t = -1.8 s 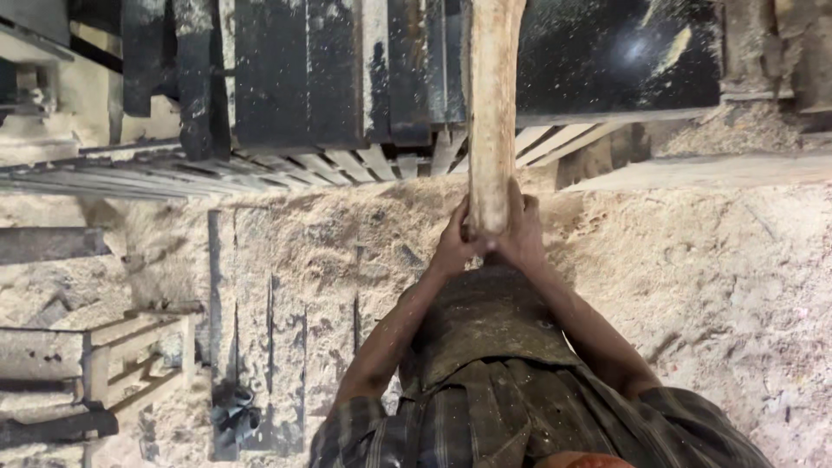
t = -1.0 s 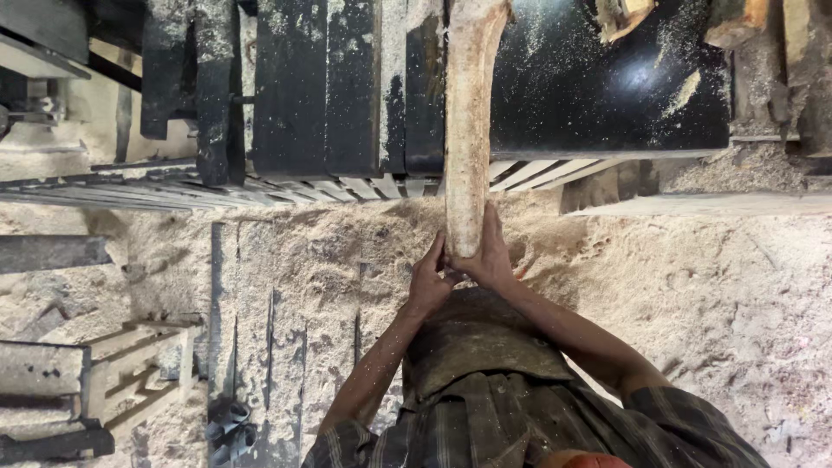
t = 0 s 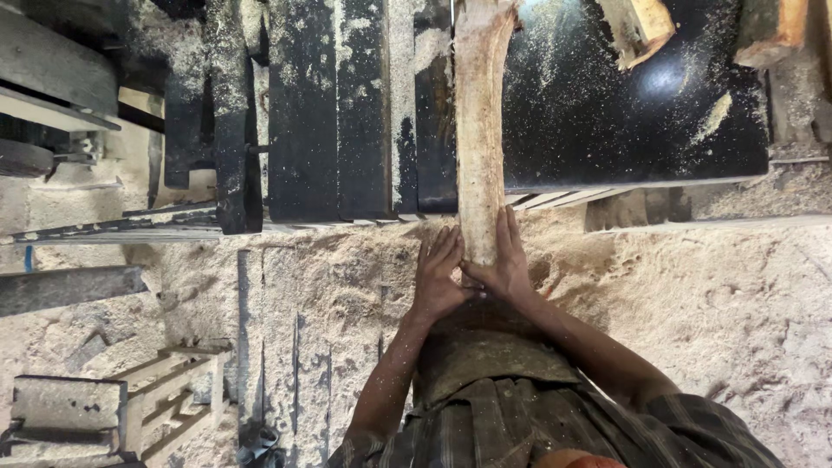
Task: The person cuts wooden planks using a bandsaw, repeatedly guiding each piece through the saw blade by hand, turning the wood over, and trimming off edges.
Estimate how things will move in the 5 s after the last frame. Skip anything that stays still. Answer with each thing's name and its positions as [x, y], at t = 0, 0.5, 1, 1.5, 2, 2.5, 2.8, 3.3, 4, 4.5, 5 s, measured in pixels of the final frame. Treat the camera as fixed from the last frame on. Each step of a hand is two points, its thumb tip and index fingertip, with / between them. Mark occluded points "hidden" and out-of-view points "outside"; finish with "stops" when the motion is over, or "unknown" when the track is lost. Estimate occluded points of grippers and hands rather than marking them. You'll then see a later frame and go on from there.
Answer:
pale curved plank with a flared end: [481, 127] [485, 107] [495, 69] [501, 25] [505, 4] [705, 85] stops
short yellow plank with dark bark: [637, 26] [637, 26] [637, 26] [637, 26] [637, 26] outside [557, 21] [485, 224] [484, 162] [479, 165] [482, 171]
left hand: [489, 293]/[462, 239] [488, 278]/[461, 216] [493, 235]/[464, 175] [496, 185]/[468, 119] [496, 106]/[457, 65] [474, 200]/[427, 162] [495, 226]/[444, 192] [483, 347]/[466, 323] [473, 286]/[464, 264] [466, 300]/[453, 275] [461, 299]/[455, 283]
right hand: [466, 259]/[508, 208] [466, 238]/[506, 189] [472, 189]/[513, 149] [507, 119]/[512, 98] [514, 45]/[512, 29] [593, 25]/outside [541, 85]/[583, 62] [459, 285]/[508, 233] [444, 207]/[496, 161] [448, 263]/[469, 232] [454, 275]/[476, 244]

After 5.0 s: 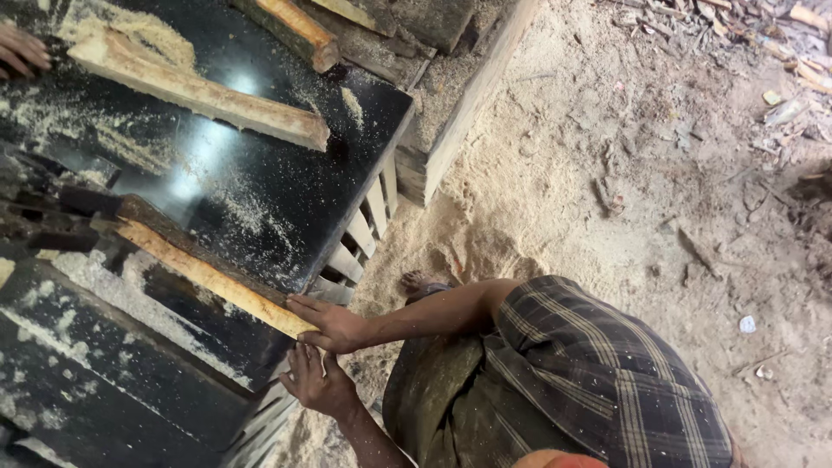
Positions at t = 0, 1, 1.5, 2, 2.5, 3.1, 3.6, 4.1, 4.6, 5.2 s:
pale curved plank with a flared end: [195, 94] [195, 94] [195, 94] [195, 94] [167, 6] [194, 39] [291, 191] [315, 276] [250, 283] [226, 271]
short yellow plank with dark bark: [211, 273] [176, 243] [189, 235] [172, 223] [37, 95] [37, 95] [37, 95] hidden hidden hidden
left hand: [328, 344]/[311, 342] [267, 306]/[256, 305] [273, 295]/[261, 292] [261, 286]/[243, 287] [236, 271]/[230, 272] [244, 267]/[243, 268] [383, 265]/[374, 259] [428, 314]/[402, 308] [351, 315]/[328, 316] [343, 303]/[304, 311]
right hand: [302, 339]/[293, 300] [274, 292]/[259, 275] [283, 286]/[268, 264] [288, 280]/[263, 253] [261, 106]/[245, 55] [258, 93]/[228, 41] [354, 253]/[338, 193] [393, 324]/[366, 266] [330, 310]/[301, 255] [305, 302]/[281, 245]

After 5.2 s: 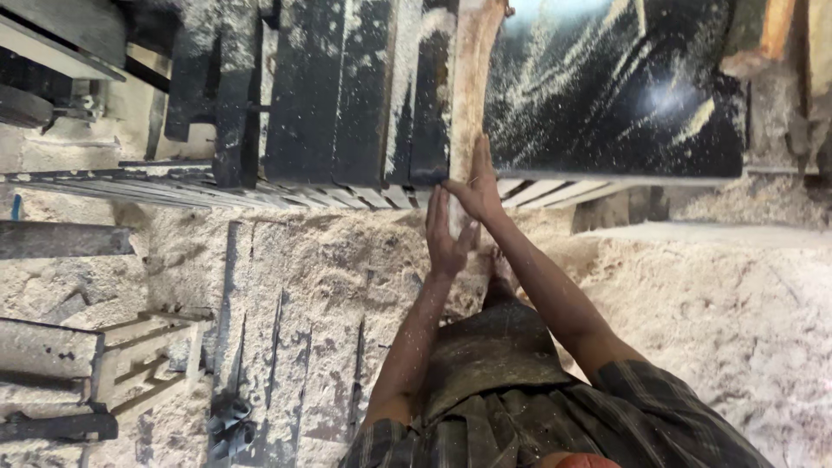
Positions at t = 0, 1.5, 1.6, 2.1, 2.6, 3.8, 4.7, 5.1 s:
pale curved plank with a flared end: [468, 97] [508, 11] [508, 16] [638, 102] stops
long orange plank with a knot: [763, 31] [763, 31] [763, 31] [769, 43] [706, 24] [475, 246] [481, 209] [488, 172]
left hand: [473, 219]/[443, 185] [487, 143]/[467, 90] [487, 132]/[468, 78] [467, 185]/[431, 144] [478, 168]/[439, 131] [463, 373]/[472, 351] [474, 398]/[458, 323] [480, 354]/[464, 278]
right hand: [443, 180]/[487, 135] [495, 108]/[511, 84] [493, 98]/[509, 74] [669, 66]/[736, 25] [625, 109]/[694, 81] [452, 376]/[503, 319] [453, 344]/[503, 291] [458, 297]/[507, 247]

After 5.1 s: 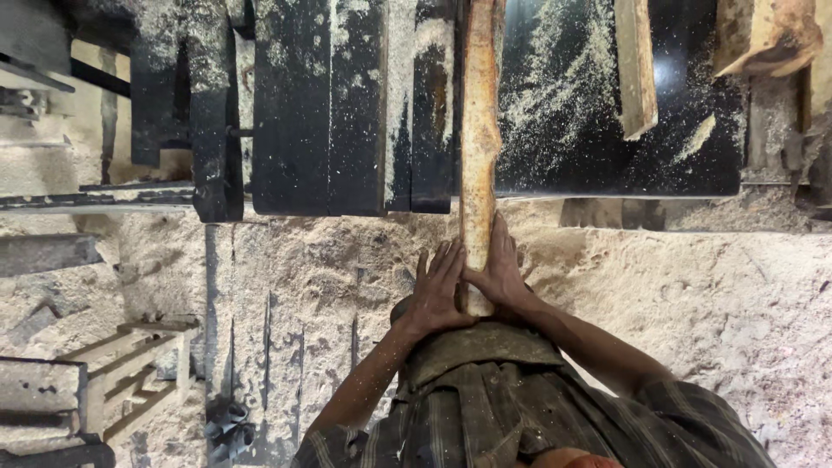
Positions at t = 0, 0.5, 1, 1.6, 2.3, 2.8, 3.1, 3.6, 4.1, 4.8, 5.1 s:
pale curved plank with a flared end: [636, 55] [636, 55] [636, 55] [636, 55] [544, 129] [443, 177] [435, 136] [435, 89] [434, 58] [439, 35] outside
long orange plank with a knot: [480, 137] [487, 76] [488, 23] outside [589, 11] [657, 21] [697, 26] stops
left hand: [478, 325]/[458, 249] [482, 267]/[464, 188] [484, 205]/[465, 119] [487, 104]/[452, 53] [517, 278]/[489, 220] [461, 306]/[444, 278] [444, 272]/[435, 253] [441, 256]/[430, 227] [448, 196]/[437, 173] [445, 165]/[434, 144] [438, 87]/[435, 69]
right hand: [453, 269]/[501, 215] [462, 208]/[507, 154] [462, 141]/[513, 86] [484, 43]/outside [514, 204]/[555, 165] [426, 261]/[460, 212] [417, 230]/[450, 182] [417, 180]/[447, 140] [414, 116]/[445, 78] [441, 161]/[448, 139] [443, 83]/[447, 62]

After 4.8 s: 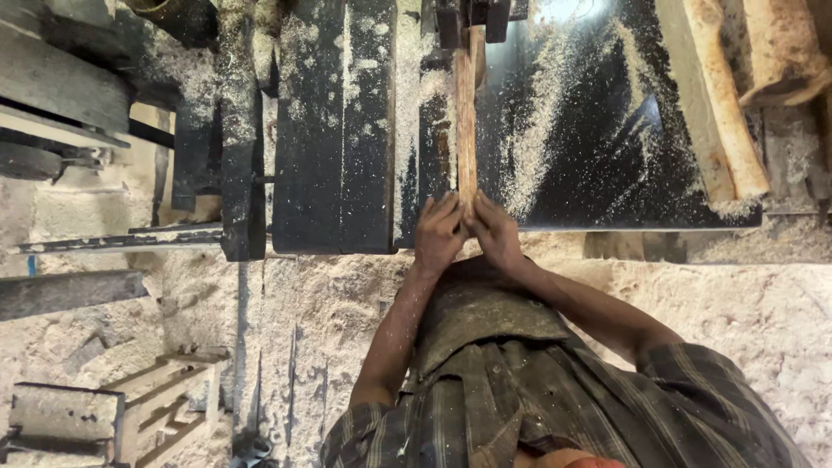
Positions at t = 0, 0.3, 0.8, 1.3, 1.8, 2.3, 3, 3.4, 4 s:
pale curved plank with a flared end: [467, 110] [466, 67] [455, 62] hidden hidden hidden hidden hidden hidden
long orange plank with a knot: [712, 85] [712, 85] [675, 86] [514, 201] [447, 244] [455, 215] [460, 157] [455, 108] [452, 88]
left hand: [473, 221]/[463, 202] [465, 151]/[463, 136] [461, 223]/[437, 186] [507, 367]/[485, 311] [461, 416]/[427, 360] [468, 387]/[439, 325] [474, 312]/[444, 252] [468, 261]/[438, 202] [459, 226]/[436, 190]
right hand: [469, 218]/[475, 197] [469, 148]/[473, 130] [652, 116]/[705, 84] [481, 301]/[528, 263] [431, 384]/[473, 321] [442, 355]/[479, 295] [471, 303]/[480, 229] [471, 254]/[479, 180] [461, 220]/[466, 180]

